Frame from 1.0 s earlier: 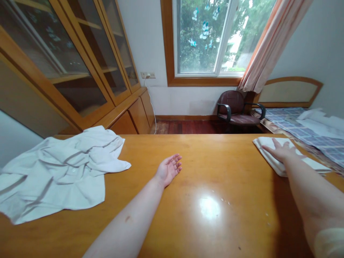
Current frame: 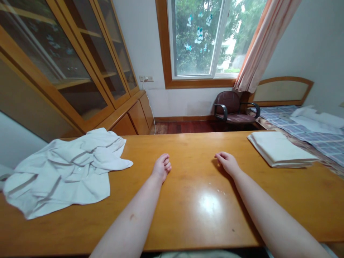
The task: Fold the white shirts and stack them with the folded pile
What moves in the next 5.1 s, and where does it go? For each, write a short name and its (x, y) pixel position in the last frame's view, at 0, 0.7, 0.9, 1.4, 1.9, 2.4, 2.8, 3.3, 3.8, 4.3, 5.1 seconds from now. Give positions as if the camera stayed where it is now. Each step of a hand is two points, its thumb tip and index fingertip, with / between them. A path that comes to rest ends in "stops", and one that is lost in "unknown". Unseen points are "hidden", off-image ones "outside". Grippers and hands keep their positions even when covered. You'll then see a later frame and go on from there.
white long-sleeved button-up shirt: (81, 166) (81, 166) (84, 164) (111, 163) (114, 163) (158, 160) (160, 160) (172, 160) (178, 165) stops
left hand: (168, 155)/(167, 158) (138, 159)/(126, 158) (148, 160)/(144, 161) (175, 165)/(175, 163) (161, 165)/(155, 163) (183, 174)/(186, 169) (162, 173)/(162, 168) (138, 152)/(141, 149) (138, 150)/(136, 146) (162, 162)/(162, 159) (143, 151)/(140, 144)
right hand: (216, 154)/(216, 158) (218, 154)/(218, 158) (217, 153)/(218, 157) (217, 153)/(218, 157) (217, 153)/(218, 157) (215, 156)/(214, 156) (211, 163)/(213, 165) (225, 150)/(224, 150) (235, 148)/(235, 144) (209, 161)/(208, 161) (215, 159)/(210, 155)

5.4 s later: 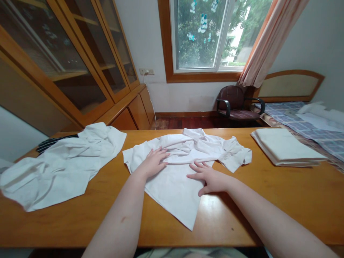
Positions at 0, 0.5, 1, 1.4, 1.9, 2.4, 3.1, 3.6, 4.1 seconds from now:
white long-sleeved button-up shirt: (177, 163) (181, 162) (184, 163) (184, 162) (185, 165) (187, 167) (187, 168) (188, 169) (187, 165)
left hand: (166, 162)/(170, 154) (162, 158)/(162, 151) (146, 159)/(155, 152) (135, 155)/(141, 148) (164, 167)/(168, 157) (165, 180)/(166, 158) (157, 167)/(151, 148) (171, 168)/(169, 154) (169, 163)/(160, 148)
right hand: (198, 193)/(188, 176) (208, 176)/(202, 178) (217, 173)/(215, 175) (223, 167)/(226, 169) (214, 168)/(214, 162) (209, 171)/(208, 154) (213, 176)/(208, 155) (209, 173)/(208, 155) (207, 165)/(207, 151)

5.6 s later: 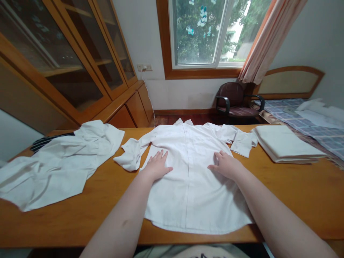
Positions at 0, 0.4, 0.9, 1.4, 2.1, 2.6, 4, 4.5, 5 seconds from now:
white long-sleeved button-up shirt: (188, 171) (189, 171) (187, 170) (186, 169) (184, 168) (185, 169) (186, 173) (187, 180) (187, 187)
left hand: (172, 168)/(167, 153) (165, 163)/(160, 156) (168, 158)/(162, 147) (168, 157)/(164, 148) (176, 166)/(176, 154) (159, 181)/(158, 166) (178, 156)/(175, 145) unknown
right hand: (209, 165)/(215, 154) (209, 162)/(210, 152) (207, 160)/(209, 149) unknown

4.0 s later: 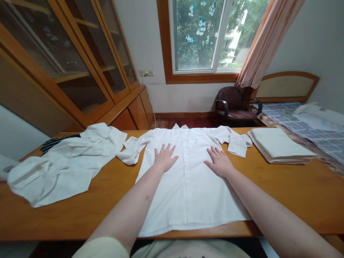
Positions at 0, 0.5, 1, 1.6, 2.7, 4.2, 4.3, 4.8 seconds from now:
white long-sleeved button-up shirt: (185, 173) (186, 179) (187, 186) (187, 185) (186, 184) stops

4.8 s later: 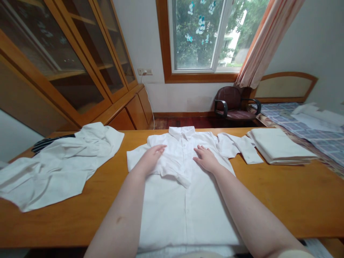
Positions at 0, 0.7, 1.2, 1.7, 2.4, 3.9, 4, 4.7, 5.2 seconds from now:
left hand: (163, 152)/(165, 151) (135, 145)/(134, 145) (152, 143)/(153, 141) (155, 159)/(156, 149) (143, 159)/(144, 158) (147, 153)/(148, 152) (149, 154)/(151, 149) (166, 156)/(161, 146) (158, 151)/(154, 144)
right hand: (194, 158)/(194, 149) (190, 167)/(189, 167) (190, 166)/(194, 166) (197, 147)/(196, 158) (196, 162)/(194, 163) (192, 166)/(191, 162) (192, 166)/(191, 164) (194, 158)/(195, 161) (196, 154)/(196, 153)

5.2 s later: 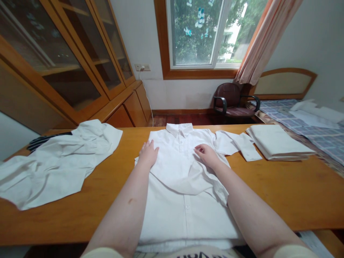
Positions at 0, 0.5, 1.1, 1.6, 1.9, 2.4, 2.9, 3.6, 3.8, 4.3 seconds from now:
left hand: (158, 148)/(153, 141) (144, 155)/(143, 155) (162, 153)/(158, 144) (162, 150)/(157, 142) (163, 147)/(157, 139) unknown
right hand: (195, 151)/(195, 150) (195, 153)/(194, 148) (194, 154)/(194, 148) (194, 154)/(194, 148) (193, 156)/(194, 146) (197, 153)/(198, 156) (213, 176)/(209, 175) (219, 188)/(224, 195) (217, 189)/(223, 191) (201, 166)/(203, 170)

